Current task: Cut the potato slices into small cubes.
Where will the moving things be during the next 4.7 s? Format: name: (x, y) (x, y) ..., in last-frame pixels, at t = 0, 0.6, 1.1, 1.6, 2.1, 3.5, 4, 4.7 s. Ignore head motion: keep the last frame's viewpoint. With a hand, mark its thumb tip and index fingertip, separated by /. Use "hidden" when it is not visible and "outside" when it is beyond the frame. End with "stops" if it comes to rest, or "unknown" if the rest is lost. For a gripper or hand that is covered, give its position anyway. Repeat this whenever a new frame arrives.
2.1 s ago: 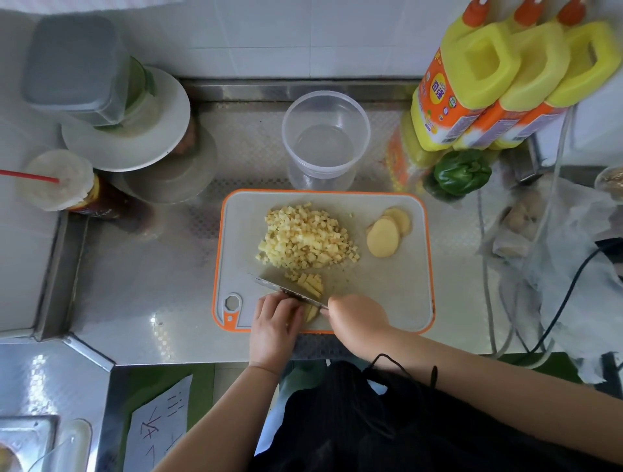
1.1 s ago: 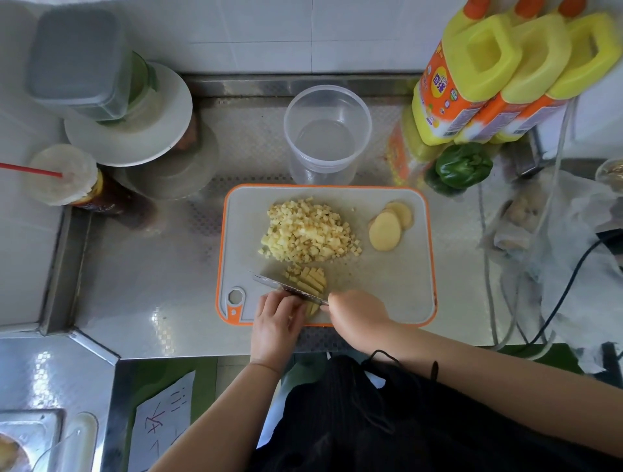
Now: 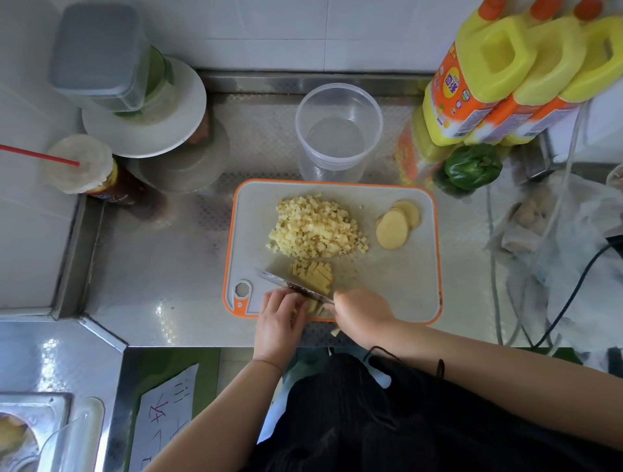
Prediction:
cleaver with black handle: (302, 288) (301, 290) (298, 289) (310, 268) (317, 279) (299, 294) (297, 296) (304, 277)
left hand: (303, 301)/(301, 301) (302, 305)/(299, 304) (301, 302)/(300, 301) (303, 305)/(301, 303) (311, 319)/(291, 290) (301, 308)/(303, 306) (301, 310)/(301, 307) (303, 318)/(295, 302)
right hand: (336, 304)/(346, 310) (326, 299)/(346, 308) (332, 303)/(339, 307) (333, 277)/(356, 285) (339, 293)/(363, 306) (329, 306)/(339, 311) (324, 309)/(337, 312) (331, 286)/(345, 291)

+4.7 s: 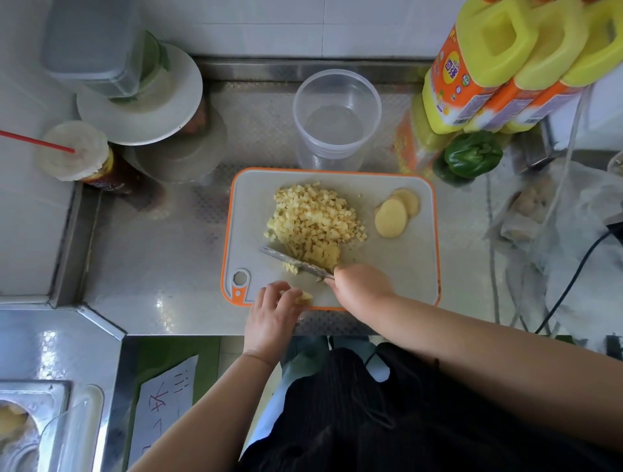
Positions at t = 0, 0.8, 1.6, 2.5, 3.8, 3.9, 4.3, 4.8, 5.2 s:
cleaver with black handle: (303, 265) (309, 260) (304, 262) (304, 265) (299, 280) (303, 270) (309, 240) (343, 212) (355, 221)
bunch of potato strips: (302, 297) (309, 276) (304, 272) (304, 273) hidden hidden hidden hidden hidden
left hand: (301, 306)/(294, 290) (307, 285)/(307, 274) (304, 278)/(306, 276) (302, 279)/(303, 278) (263, 276)/(261, 268) (263, 276)/(261, 264) (281, 269)/(279, 251) (302, 270)/(306, 232) (306, 301)/(305, 290)
right hand: (329, 273)/(343, 279) (334, 271)/(351, 278) (329, 276)/(341, 282) (329, 278)/(344, 285) (321, 288)/(341, 297) (325, 278)/(345, 287) (330, 249)/(352, 256) (351, 220)/(368, 234) (364, 228)/(388, 255)

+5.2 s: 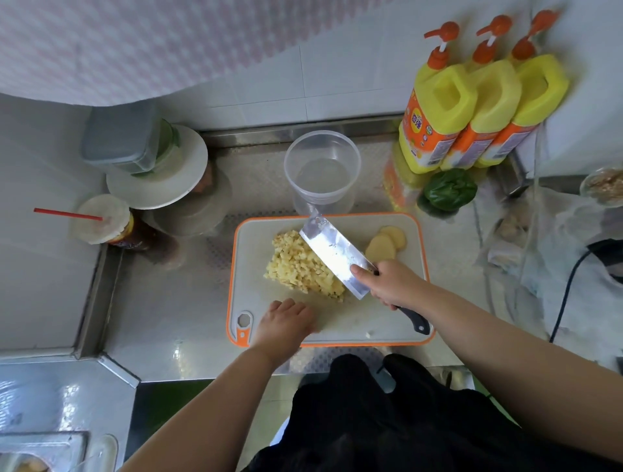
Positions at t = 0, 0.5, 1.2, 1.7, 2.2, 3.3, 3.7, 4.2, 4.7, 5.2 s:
cleaver with black handle: (342, 259) (326, 265) (329, 282) (351, 275) (376, 254) (457, 226) (457, 224) (440, 239) stops
stack of round potato slices: (385, 245) (385, 245) (385, 245) (385, 245) (385, 245) (384, 254) (385, 258) (389, 289) (391, 290) (389, 284)
left hand: (308, 339)/(305, 327) (266, 259)/(262, 241) (364, 307)/(359, 250) (355, 306)/(334, 240) (329, 284)/(298, 229) (379, 262)/(392, 225) (383, 258)/(389, 234) (393, 335)/(382, 287) (402, 309)/(394, 268) (400, 289)/(389, 262)
right hand: (350, 265)/(376, 289) (368, 275)/(381, 270) (353, 288)/(363, 267) (370, 282)/(378, 272) (412, 279)/(422, 274) (480, 260)/(487, 252) (479, 260)/(488, 250) (465, 278)/(472, 265) stops

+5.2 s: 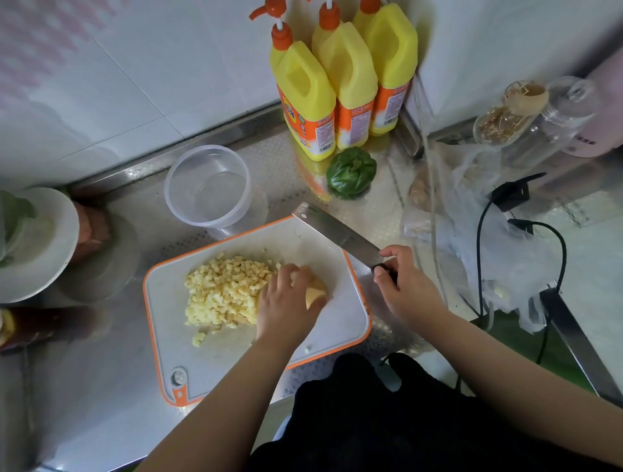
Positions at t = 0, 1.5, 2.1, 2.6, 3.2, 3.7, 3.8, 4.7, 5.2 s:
cleaver with black handle: (346, 238) (335, 250) (327, 254) (257, 303) (194, 342) (225, 315) (229, 314) (241, 330) (246, 302)
stack of round potato slices: (312, 293) (319, 292) (296, 305) (156, 362) (115, 363) (165, 346) (171, 345) (198, 351) (216, 338)
pile of diced potato: (229, 292) (229, 292) (229, 292) (229, 292) (231, 293) (244, 285) stops
left hand: (324, 295)/(307, 270) (314, 306)/(324, 279) (308, 313)/(315, 291) (185, 352)/(179, 329) (152, 350)/(142, 327) (186, 342)/(184, 320) (190, 342)/(190, 319) (209, 351)/(211, 327) (214, 350)/(232, 322)
right hand: (378, 269)/(382, 253) (371, 282)/(374, 266) (357, 287)/(364, 272) (288, 309)/(313, 319) (221, 345)/(240, 358) (245, 331)/(263, 337) (250, 330)/(268, 337) (268, 330)/(293, 335) (278, 309)/(302, 316)

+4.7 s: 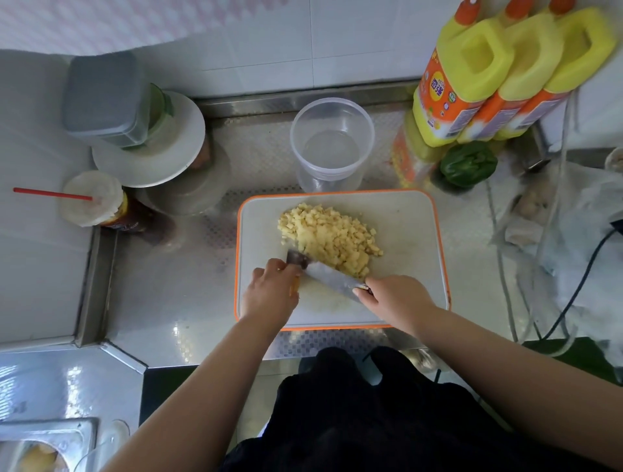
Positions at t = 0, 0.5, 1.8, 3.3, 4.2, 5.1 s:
cleaver with black handle: (331, 277) (346, 252) (370, 259) (320, 261) (313, 262) (314, 266)
stack of round potato slices: (293, 282) (305, 277) (304, 285) (297, 285) (297, 284) (302, 289)
left hand: (293, 287)/(297, 268) (294, 289)/(316, 270) (284, 228)/(291, 208) (292, 285)/(297, 281) (300, 298)/(292, 279) (300, 300)/(305, 270)
right hand: (358, 285)/(381, 297) (377, 268)/(401, 280) (403, 280)/(411, 272) (341, 280)/(353, 279) (335, 276)/(351, 280) (336, 281)/(355, 285)

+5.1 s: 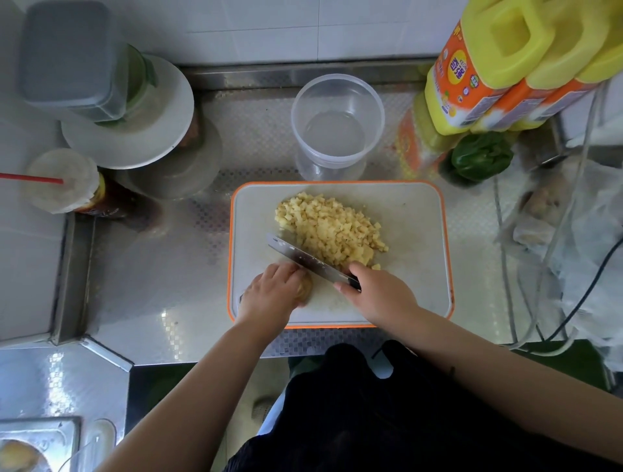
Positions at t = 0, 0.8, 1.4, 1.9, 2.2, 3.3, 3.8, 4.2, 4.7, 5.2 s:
cleaver with black handle: (313, 264) (300, 278) (308, 266) (317, 267) (302, 278) (315, 273) (316, 272) (301, 284) (300, 284) (296, 286)
left hand: (297, 297)/(302, 264) (292, 287)/(292, 285) (301, 264)/(299, 262) (323, 227)/(306, 232) (291, 291)/(291, 290) (313, 250)/(302, 261) (315, 230)/(303, 235) (287, 291)/(285, 290) stops
right hand: (338, 280)/(357, 285) (340, 282)/(353, 287) (334, 276)/(345, 277) (333, 269)/(353, 277) (328, 284)/(350, 291) (333, 310)/(346, 301) (333, 277)/(354, 286) (329, 288)/(351, 299) (330, 286)/(346, 292) (330, 288)/(335, 289)

